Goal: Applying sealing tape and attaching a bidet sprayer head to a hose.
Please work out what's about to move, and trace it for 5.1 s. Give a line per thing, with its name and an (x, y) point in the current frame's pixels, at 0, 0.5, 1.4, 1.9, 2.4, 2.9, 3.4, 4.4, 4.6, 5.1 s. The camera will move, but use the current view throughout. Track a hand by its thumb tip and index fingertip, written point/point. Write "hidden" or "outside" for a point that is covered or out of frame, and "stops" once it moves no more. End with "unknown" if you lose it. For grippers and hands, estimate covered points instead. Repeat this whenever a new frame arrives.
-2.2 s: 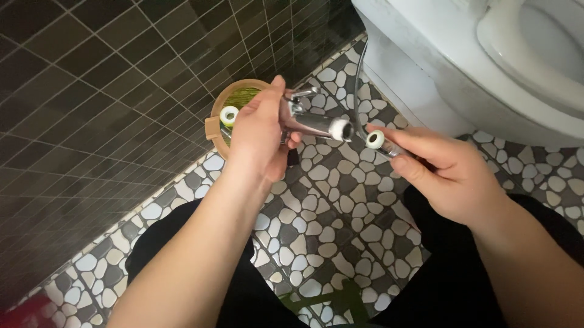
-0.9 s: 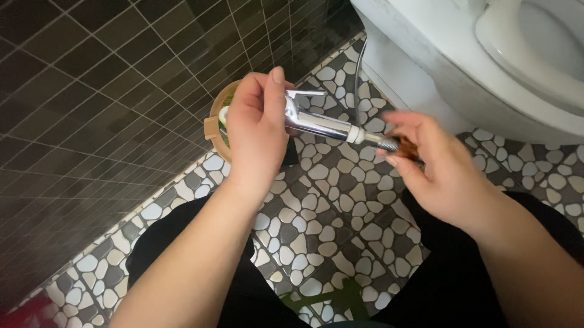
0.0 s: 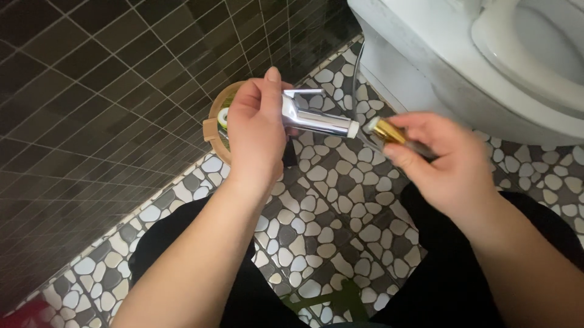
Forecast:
chrome bidet sprayer head: (308, 118) (315, 119) (324, 121) (314, 123) (320, 120) (319, 119) (326, 117) (323, 122) (327, 131) (316, 123)
flexible metal hose with connector: (394, 135) (394, 139) (391, 132) (373, 134) (367, 133) (371, 129) (367, 125) (368, 134) (363, 152) (365, 141)
left hand: (270, 75)/(286, 91) (273, 74)/(290, 91) (326, 90)/(310, 95) (321, 91)/(301, 109) (327, 96)/(305, 97) (326, 91)/(303, 99) (330, 88)/(306, 92) (329, 93)/(310, 101) (340, 107)/(319, 103) (303, 74)/(308, 95)
right hand: (390, 155)/(391, 118) (385, 156)/(395, 138) (380, 144)/(392, 121) (373, 131)/(381, 120) (381, 120)/(364, 137) (356, 142)/(361, 114) (370, 125)/(369, 117) (352, 140)/(360, 123) (362, 136)/(353, 145) (354, 145)/(352, 130)

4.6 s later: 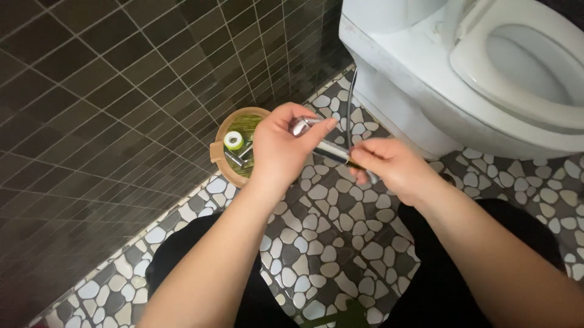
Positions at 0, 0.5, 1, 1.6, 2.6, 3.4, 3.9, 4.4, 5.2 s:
chrome bidet sprayer head: (324, 147) (314, 140) (323, 155) (314, 136) (333, 135) (351, 145) (340, 136) (349, 142) (349, 143)
flexible metal hose with connector: (358, 166) (359, 155) (350, 172) (352, 126) (348, 195) (359, 200) (363, 193) stops
left hand: (334, 125)/(316, 123) (301, 99)/(306, 117) (328, 125)/(321, 129) (356, 120)/(306, 118) (367, 143)/(344, 110) (339, 120)/(344, 117) (327, 114)/(329, 105) (338, 124)/(341, 101) (335, 123)/(337, 105)
right hand: (356, 151)/(349, 160) (349, 159)/(346, 146) (342, 182)/(341, 196) (330, 174)/(344, 176) (344, 174)/(338, 144) (376, 132)/(345, 154) (397, 127)/(353, 146) (372, 142)/(357, 163) (384, 137)/(350, 159)

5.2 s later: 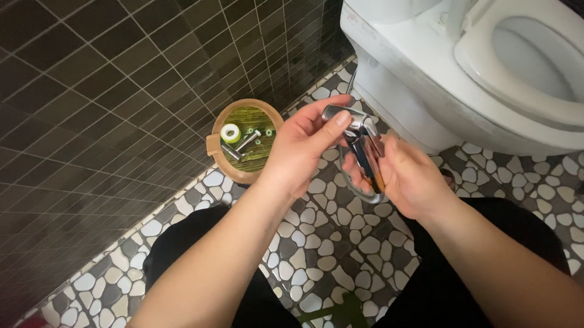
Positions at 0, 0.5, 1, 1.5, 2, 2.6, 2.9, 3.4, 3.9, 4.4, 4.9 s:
chrome bidet sprayer head: (358, 138) (353, 136) (364, 124) (369, 124) (364, 138) (367, 140) (367, 142) (364, 146) (367, 141) (360, 131) (364, 138)
flexible metal hose with connector: (372, 196) (379, 198) (380, 196) (382, 197) (375, 204) (377, 204) (376, 204) (378, 202) (377, 202) (374, 205) (353, 203)
left hand: (345, 117)/(346, 98) (340, 108)/(338, 109) (311, 94)/(337, 99) (329, 112)/(339, 108) (372, 147)/(344, 114) (363, 150)/(347, 115) (363, 151)/(346, 117) (362, 153)/(341, 117) (365, 151)/(342, 113) (366, 139)/(336, 101) (368, 150)/(335, 109)
right hand: (396, 133)/(358, 155) (379, 146)/(358, 144) (377, 148)/(371, 152) (373, 139)/(374, 153) (358, 162)/(365, 174) (361, 166)/(363, 175) (359, 166)/(365, 177) (360, 166)/(364, 168) (359, 160)/(363, 166) (354, 151)/(352, 153) (354, 169)/(356, 159)

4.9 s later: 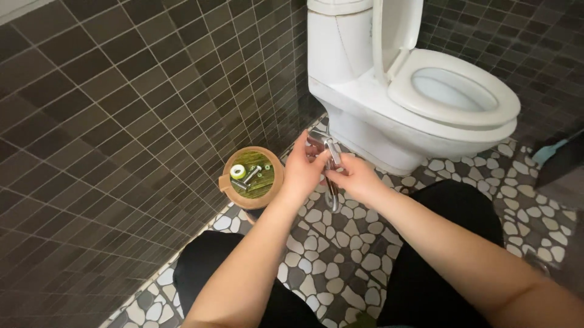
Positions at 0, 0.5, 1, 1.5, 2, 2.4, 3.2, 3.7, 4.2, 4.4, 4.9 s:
chrome bidet sprayer head: (329, 149) (325, 146) (325, 149) (321, 155) (312, 152) (307, 148) (314, 141) (316, 143) (317, 141) (319, 142) (321, 145)
flexible metal hose with connector: (333, 200) (335, 195) (334, 192) (326, 195) (324, 184) (337, 184) (338, 179) (335, 178) (332, 179) (332, 180) (337, 185)
left hand: (332, 154)/(306, 133) (329, 150)/(308, 132) (325, 155)/(305, 136) (322, 165)/(305, 143) (313, 162)/(298, 136) (311, 152)/(305, 132) (301, 138)/(303, 129) (302, 143)/(304, 130) stops
right hand: (328, 174)/(328, 167) (328, 169)/(332, 150) (324, 169)/(326, 144) (323, 173)/(319, 152) (315, 185)/(319, 147) (319, 170)/(319, 145) (328, 165)/(327, 146) (326, 166)/(327, 146) (319, 165)/(323, 147) (325, 155)/(324, 145) (338, 146)/(327, 143)

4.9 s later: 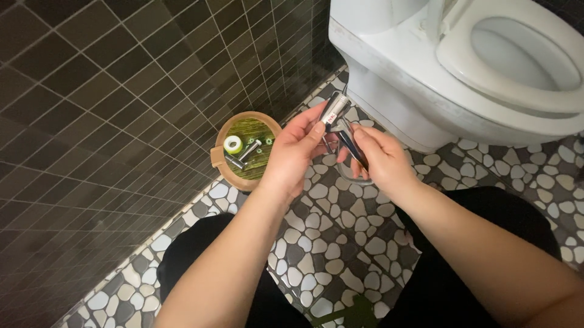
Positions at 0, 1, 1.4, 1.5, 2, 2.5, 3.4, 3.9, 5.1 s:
chrome bidet sprayer head: (339, 128) (341, 127) (340, 133) (339, 134) (322, 156) (312, 173) stops
flexible metal hose with connector: (354, 179) (350, 176) (352, 176) (352, 177) (340, 133) (341, 145) stops
left hand: (320, 125)/(326, 105) (331, 125)/(327, 108) (338, 130)/(325, 114) (340, 132)/(325, 114) (284, 109)/(314, 112) (280, 108)/(315, 105) (288, 113)/(314, 111) (288, 115)/(312, 112) (289, 117)/(311, 115)
right hand: (361, 131)/(346, 123) (340, 150)/(346, 134) (329, 158)/(342, 138) (329, 158)/(342, 132) (325, 178)/(324, 160) (320, 194)/(318, 172) stops

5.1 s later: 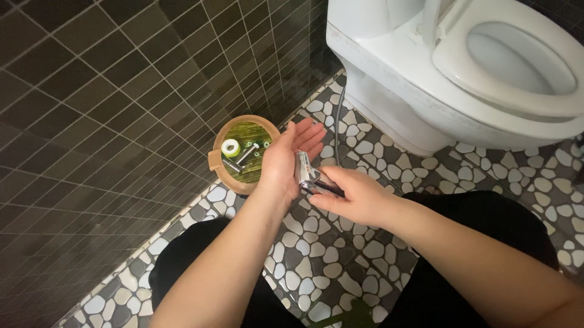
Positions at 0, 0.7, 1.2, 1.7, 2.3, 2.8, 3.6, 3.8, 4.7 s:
right hand: (313, 201)/(315, 179) (312, 199)/(315, 179) (310, 200)/(315, 180) (311, 198)/(314, 181) (314, 201)/(318, 178) (313, 197)/(318, 184) (313, 198)/(318, 182) (315, 199)/(318, 183) (311, 199)/(323, 192)

